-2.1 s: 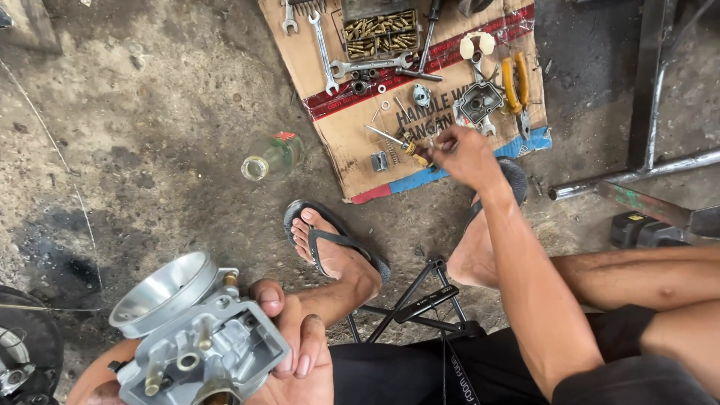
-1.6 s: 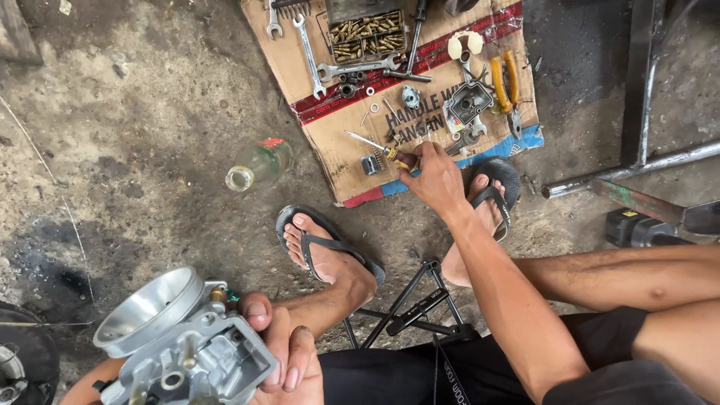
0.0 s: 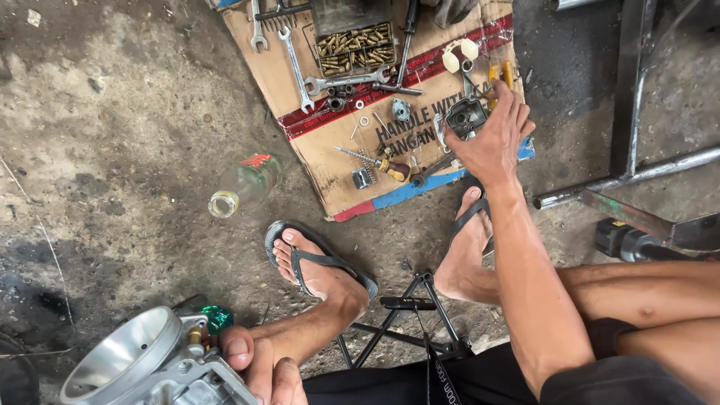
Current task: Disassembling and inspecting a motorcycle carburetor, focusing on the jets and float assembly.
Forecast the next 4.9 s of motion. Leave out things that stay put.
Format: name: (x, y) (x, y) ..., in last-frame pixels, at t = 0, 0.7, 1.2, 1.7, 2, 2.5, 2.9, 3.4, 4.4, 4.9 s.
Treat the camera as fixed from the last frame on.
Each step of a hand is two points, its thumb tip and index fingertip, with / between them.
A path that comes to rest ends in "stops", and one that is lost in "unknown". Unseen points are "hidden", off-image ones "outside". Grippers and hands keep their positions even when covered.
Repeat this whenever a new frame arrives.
silver carburetor body: (163, 371) (167, 363) (169, 357) (256, 351) outside outside outside outside outside hidden
right hand: (446, 128)/(493, 86) (462, 69)/(467, 28) (442, 47)/(445, 41) (478, 46)/(478, 24) outside outside outside outside unknown

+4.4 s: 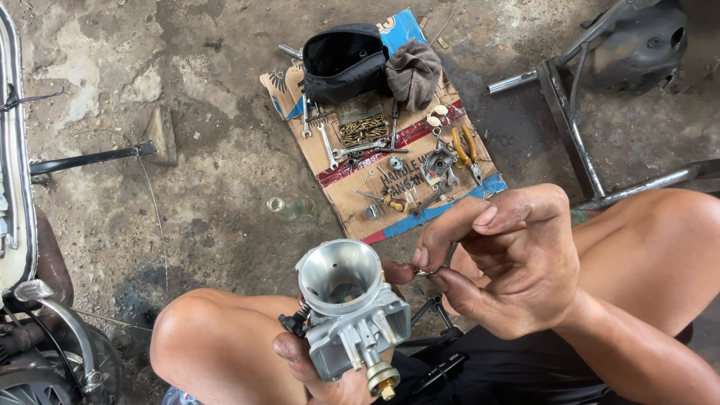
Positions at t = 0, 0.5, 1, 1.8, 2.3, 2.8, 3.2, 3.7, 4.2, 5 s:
silver carburetor body: (351, 313) hidden hidden (323, 289) (323, 276) (329, 246) (330, 220) (319, 228) (274, 182) (295, 223)
cream plastic twin float: (438, 115) (438, 115) (438, 115) (438, 115) (438, 115) (438, 115) (438, 115) (440, 118) (378, 148) (375, 238)
small float needle valve: (424, 272) (423, 269) (425, 257) (453, 315) (430, 227) hidden hidden hidden hidden hidden
right hand: (444, 276)/(494, 232) (441, 269)/(489, 227) (440, 261)/(487, 222) (452, 281)/(493, 243) (442, 233)/(471, 192) (483, 112)/(461, 110) (462, 94)/(454, 94) (443, 116)/(450, 108) (382, 138)/(376, 120) (385, 253)/(409, 240)

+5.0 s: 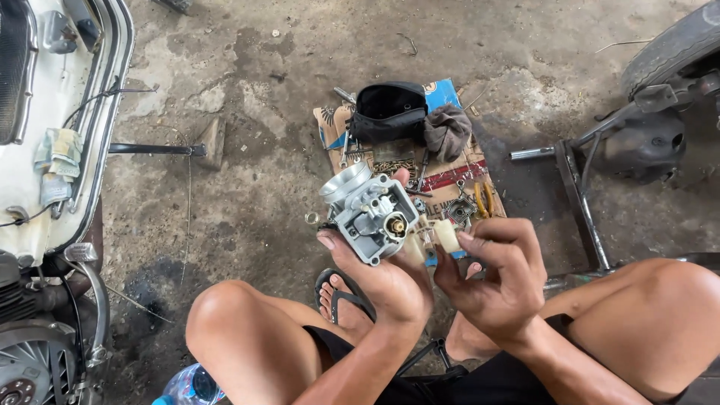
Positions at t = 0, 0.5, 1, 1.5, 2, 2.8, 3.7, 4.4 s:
silver carburetor body: (369, 214) (357, 207) (367, 210) (389, 208) (397, 211) (378, 211) (432, 234) (437, 241)
cream plastic twin float: (430, 240) (420, 251) (421, 265) (429, 271) (428, 277) (415, 264) (453, 225) (429, 225)
small float needle valve: hidden hidden (453, 248) (440, 267) (442, 274) hidden hidden hidden
left hand: (323, 240)/(359, 174) (311, 232)/(356, 173) (316, 222)/(381, 181) (330, 208)/(404, 199) (345, 219)/(413, 211) (330, 227)/(380, 185) (392, 232)/(438, 221) (396, 233)/(444, 224)
right hand: (442, 249)/(466, 239) (455, 274)/(461, 254) (461, 258)/(460, 233) (444, 266)/(442, 258) (451, 276)/(447, 267) (427, 305)/(451, 255) (475, 276)/(487, 225) (452, 273)/(465, 228)

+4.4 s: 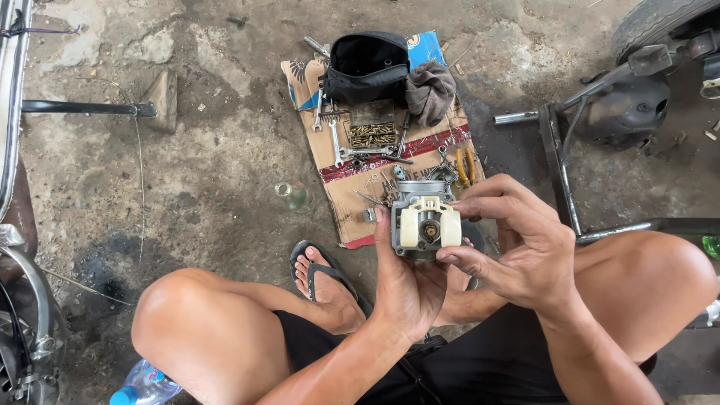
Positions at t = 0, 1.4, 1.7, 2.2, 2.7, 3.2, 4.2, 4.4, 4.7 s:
silver carburetor body: (423, 219) (330, 191) (271, 179) (309, 184) (329, 191) (378, 194) (392, 216) (391, 218) (392, 230)
cream plastic twin float: (430, 224) (329, 196) (266, 185) (309, 190) (330, 196) (380, 193) (387, 213) (385, 215) (388, 230)
thin metal float pivot pin: hidden hidden hidden hidden hidden (410, 174) (433, 203) (430, 206) (437, 198)
left hand: (377, 211)/(430, 199) (289, 190)/(345, 169) (230, 182)/(293, 166) (266, 174)/(300, 159) (290, 178)/(318, 165) (335, 196)/(371, 182) (425, 258)/(361, 198) (418, 251)/(361, 199) (417, 265)/(360, 209)
right hand: (442, 260)/(457, 209) (500, 124)/(473, 138) (420, 159)/(416, 152) (367, 187)/(366, 181) (368, 163)/(368, 163) (420, 175)/(420, 170) (438, 216)/(441, 204) (435, 216)/(439, 205) (449, 209)/(446, 195)

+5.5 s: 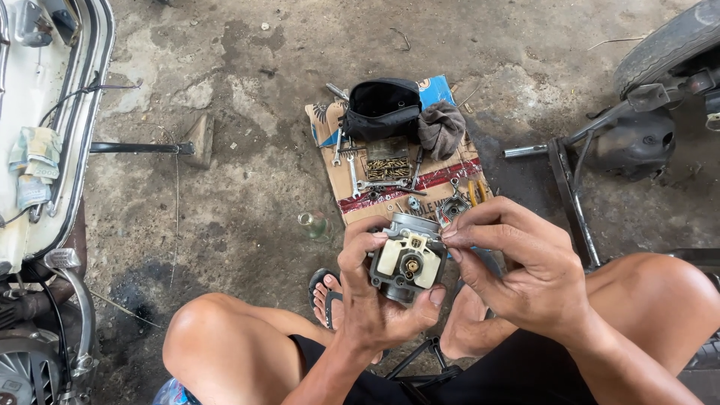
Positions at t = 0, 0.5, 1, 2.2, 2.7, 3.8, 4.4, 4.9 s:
silver carburetor body: (409, 256) (414, 260) (419, 264) (422, 283) (424, 283) (425, 260) (431, 263) (430, 273)
cream plastic twin float: (408, 259) (416, 262) (422, 265) (428, 288) (430, 289) (432, 254) (442, 272) (442, 312)
left hand: (439, 291)/(382, 238) (444, 288)/(387, 242) (452, 303)/(394, 245) (445, 330)/(405, 262) (448, 336)/(404, 261) (444, 304)/(404, 225) (435, 295)/(408, 237) (408, 275)/(434, 285)
right hand: (454, 249)/(449, 240) (456, 253)/(442, 235) (461, 259)/(436, 243) (467, 277)/(448, 259) (466, 279)/(447, 256) (468, 255)/(447, 229) (470, 320)/(432, 219) (464, 269)/(433, 225)

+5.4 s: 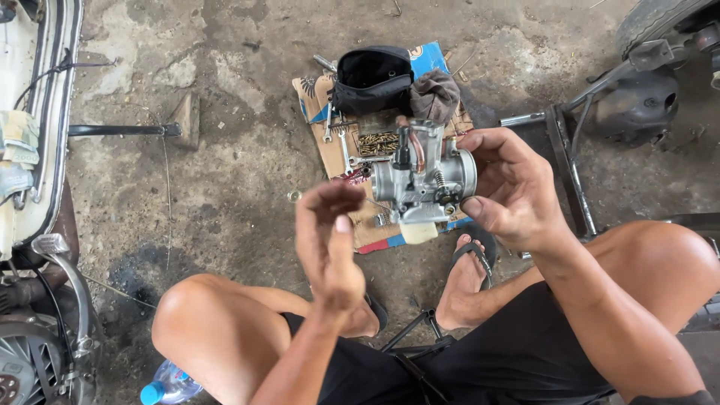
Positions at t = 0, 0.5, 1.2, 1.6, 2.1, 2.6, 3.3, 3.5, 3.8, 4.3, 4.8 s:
silver carburetor body: (423, 178) (430, 157) (420, 158) (426, 155) (425, 156) (421, 162) (479, 175) (468, 172) (450, 179) (462, 180) (476, 196)
cream plastic twin float: (419, 231) (414, 206) (407, 206) (412, 202) (404, 205) (411, 211) (469, 230) (448, 229) (444, 234) (450, 231) (480, 255)
left hand: (345, 220)/(341, 187) (386, 227)/(370, 207) (389, 206)/(384, 211) (400, 214)/(387, 200) (409, 206)/(391, 194) (354, 191)/(368, 198) (432, 245)/(418, 214) (430, 228)/(413, 208) (404, 218)/(406, 220) (354, 209)/(369, 203) (392, 244)/(392, 216)
right hand: (469, 205)/(463, 149) (467, 190)/(474, 135) (451, 192)/(463, 137) (460, 187)/(469, 133) (457, 192)/(472, 134) (455, 189)/(466, 135) (534, 172)/(483, 116) (493, 177)/(467, 123) (480, 191)/(463, 138) (511, 192)/(464, 129) (520, 192)/(462, 145)

